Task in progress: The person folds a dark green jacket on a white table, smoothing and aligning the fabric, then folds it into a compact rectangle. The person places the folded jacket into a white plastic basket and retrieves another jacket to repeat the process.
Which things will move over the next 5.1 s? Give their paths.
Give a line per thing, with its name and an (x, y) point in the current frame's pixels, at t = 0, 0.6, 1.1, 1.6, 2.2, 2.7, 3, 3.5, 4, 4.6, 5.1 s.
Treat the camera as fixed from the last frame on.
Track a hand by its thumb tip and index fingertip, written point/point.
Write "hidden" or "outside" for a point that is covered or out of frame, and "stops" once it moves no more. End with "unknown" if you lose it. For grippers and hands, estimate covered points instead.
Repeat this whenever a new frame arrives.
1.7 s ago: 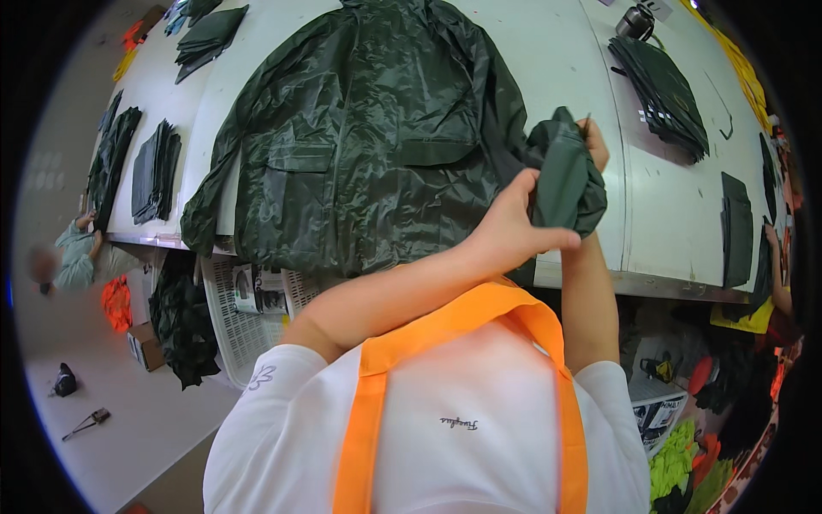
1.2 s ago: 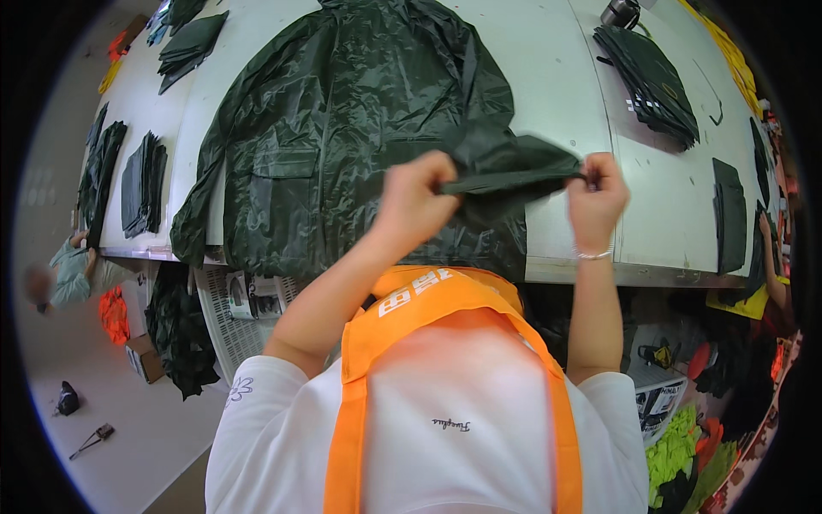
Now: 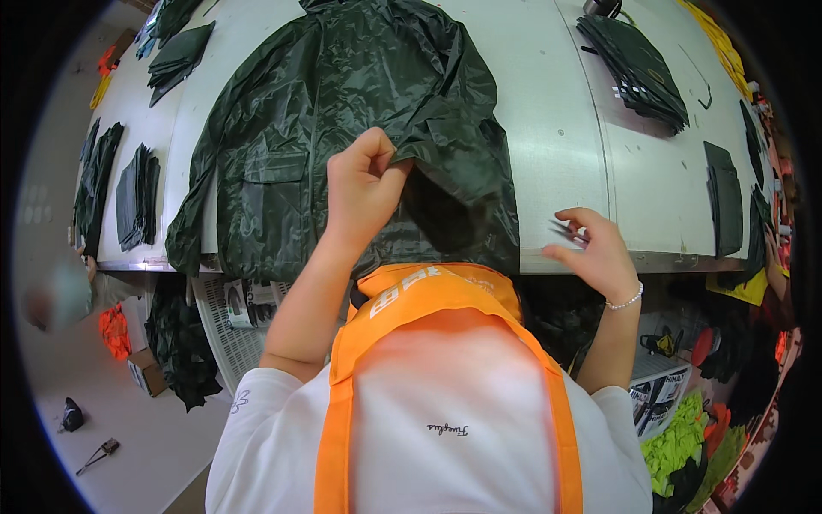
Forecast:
dark green rain jacket: (353, 144) (350, 145) (352, 147) (330, 154) (335, 107) (334, 129) (332, 146) (324, 151) (314, 142) (303, 144) (301, 144)
small metal thread snips: (568, 233) (535, 238) (523, 228) (475, 230) (321, 101) (333, 143) (310, 163) (268, 207) (245, 209) (214, 204) (205, 207)
left hand: (402, 159)/(380, 173) (462, 210)/(458, 203) (464, 218)/(461, 222) (401, 273)/(404, 234) (302, 178)/(283, 147) (318, 186)/(306, 154) (322, 176)/(309, 146) (330, 227)/(333, 208) (345, 189)/(350, 192) (338, 183)/(346, 179) (337, 181)/(345, 179)
right hand: (547, 247)/(560, 212) (521, 219)/(524, 208) (502, 236)/(513, 213) (509, 236)/(513, 223) (427, 163)/(422, 130) (410, 180)/(402, 152) (385, 208)/(372, 192) (354, 224)/(359, 226) (360, 205)/(370, 193) (341, 190)/(344, 180) (339, 187)/(341, 180)

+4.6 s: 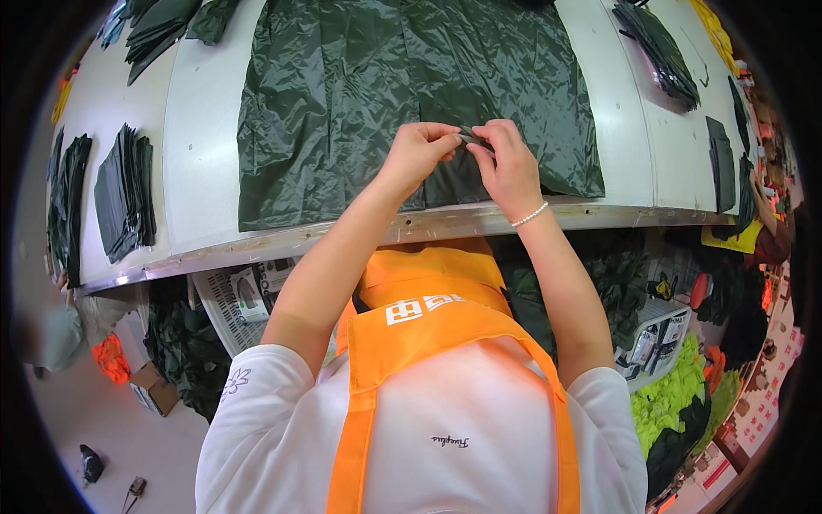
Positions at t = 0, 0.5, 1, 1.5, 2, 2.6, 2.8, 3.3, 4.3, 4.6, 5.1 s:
dark green rain jacket: (414, 90) (413, 89) (414, 97) (410, 94) (407, 94) (415, 100) (423, 110) (436, 64) (472, 119) (544, 277) (619, 409)
small metal thread snips: (474, 139) (471, 136) (475, 178) (454, 198) (439, 196) (495, 178) (631, 190) (663, 125) (670, 118) stops
left hand: (459, 138)/(459, 134) (459, 135)/(462, 134) (407, 211)/(413, 190) (415, 204)/(416, 199) (415, 199)/(416, 194) (402, 216)/(400, 212) (397, 284)/(392, 279) (469, 194)/(451, 147) (655, 308)/(657, 286) outside outside
right hand: (474, 146)/(480, 134) (473, 142)/(478, 134) (459, 178)/(468, 171) (447, 197)/(452, 190) (440, 194)/(442, 188) (484, 178)/(495, 166) (613, 184)/(622, 177) (657, 132)/(665, 132) (524, 100)/(516, 93) (628, 175)/(624, 165) (792, 283)/(797, 262)

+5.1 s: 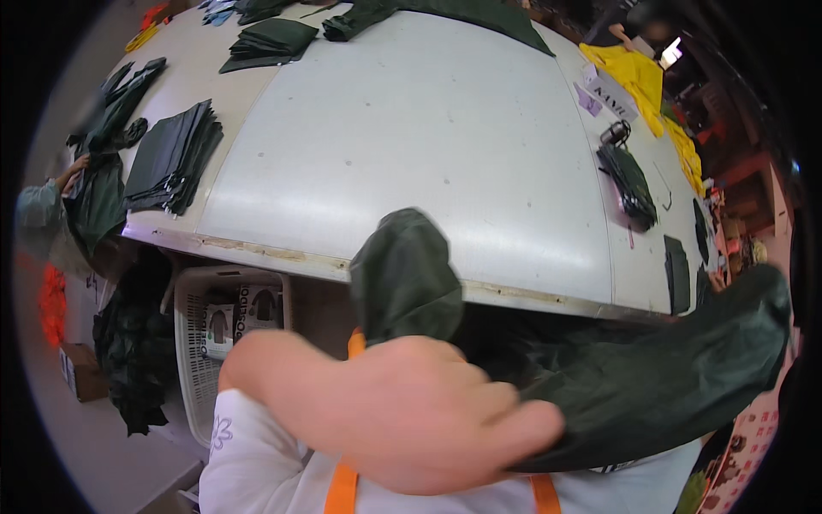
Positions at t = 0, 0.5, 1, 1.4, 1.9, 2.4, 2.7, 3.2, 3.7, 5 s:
dark green rain jacket: (604, 379) (384, 123) (376, 180) (378, 175) (398, 175) (433, 179) (408, 203) (421, 182) (420, 166) (386, 185)
left hand: (497, 447)/(503, 418) (233, 312)/(235, 298) (216, 310)/(204, 310) (268, 176)/(248, 160) (257, 152)/(233, 146) (220, 255)/(227, 270) (204, 268)/(211, 285) (168, 209)/(185, 209) (237, 185)/(224, 183) (254, 201)/(236, 201)
right hand: (727, 294)/(731, 286) outside (477, 168)/(481, 146) (481, 155)/(483, 134) (437, 195)/(443, 174) (583, 288)/(576, 302) (596, 307)/(605, 308) (626, 281)/(627, 290) (531, 224)/(536, 208) (410, 215)/(418, 220)

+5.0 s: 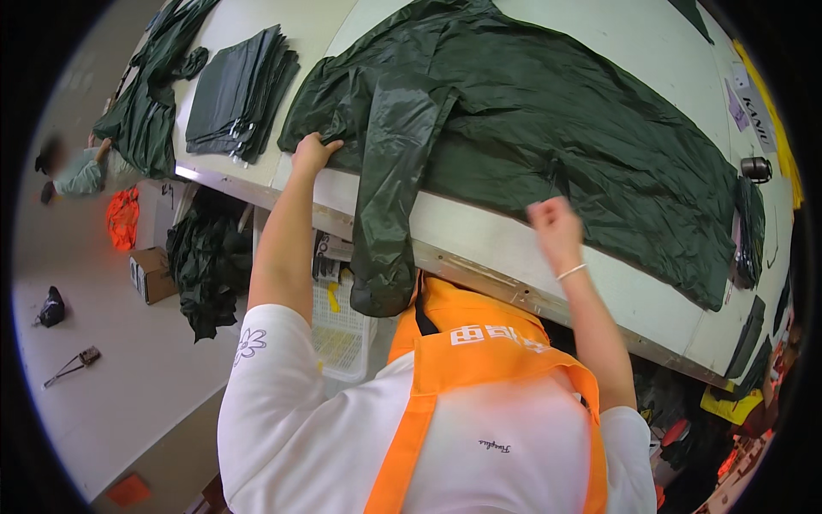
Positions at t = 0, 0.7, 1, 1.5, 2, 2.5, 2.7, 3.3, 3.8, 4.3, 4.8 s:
dark green rain jacket: (507, 141) (518, 141) (546, 145) (577, 146) (550, 137) (567, 169) (564, 176) (561, 223) (523, 224) (498, 209) (444, 176)
left hand: (340, 144)/(319, 140) (316, 145)/(309, 140) (318, 145)/(319, 125) (483, 144)/(488, 105) (403, 156)/(398, 109) (414, 60)/(393, 32) (427, 49)/(400, 22) (332, 178)/(321, 166) (360, 224)/(351, 209) (376, 233)/(364, 207) (344, 201)/(349, 148)
right hand: (531, 210)/(540, 217) (545, 233)/(551, 235) (654, 203)/(677, 198) (672, 230)/(682, 231) (623, 209)/(634, 184) (677, 159)/(670, 132) (672, 158)/(669, 134) (653, 332)/(662, 295) (650, 278)/(657, 249) (597, 185)/(602, 169) (493, 19)/(505, 21)

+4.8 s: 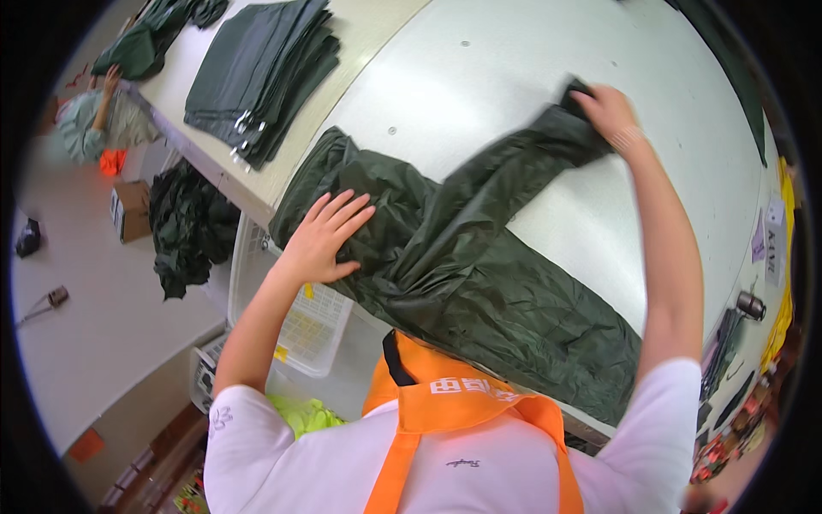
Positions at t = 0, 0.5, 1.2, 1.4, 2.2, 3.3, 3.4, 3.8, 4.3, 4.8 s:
dark green rain jacket: (469, 276) (505, 350) (520, 309) (511, 315) (545, 337) (555, 314) (572, 338) (442, 283) (436, 232) (454, 261)
left hand: (354, 264)/(373, 208) (361, 154)/(361, 143) (441, 262)/(455, 216) (444, 290)/(457, 235) (466, 303)/(484, 263) (566, 336)/(577, 300) (571, 338)/(580, 300) (568, 330)/(572, 298) (552, 329)/(553, 300) (517, 388)/(513, 379)

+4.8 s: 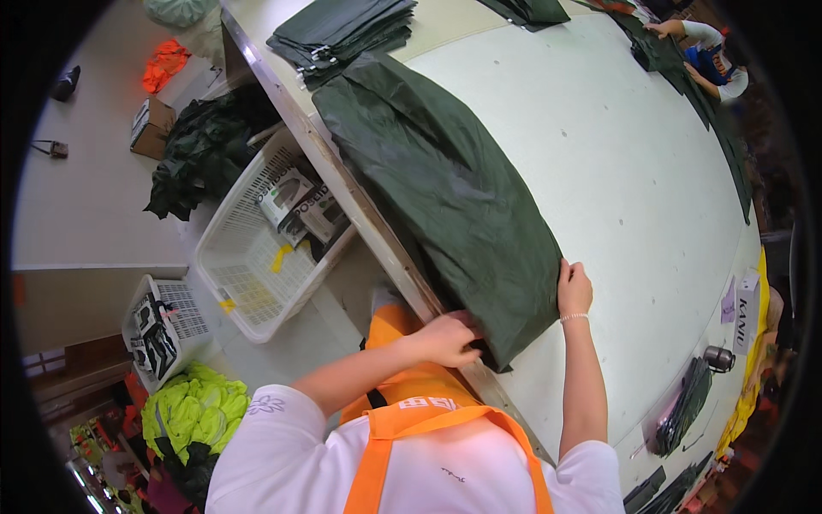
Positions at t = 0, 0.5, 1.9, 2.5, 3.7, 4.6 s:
dark green rain jacket: (443, 206) (426, 176) (393, 142) (395, 137) (417, 171) (414, 181)
left hand: (476, 349)/(473, 340) (359, 83)/(340, 83) (339, 133)/(340, 136) (336, 116)/(327, 114) (335, 151)/(331, 144) (343, 139)/(347, 162)
right hand: (566, 259)/(569, 270) (434, 181)/(455, 186) (388, 93)/(404, 66) (434, 95)/(441, 97) (435, 92)/(448, 100) (449, 112)/(467, 125)

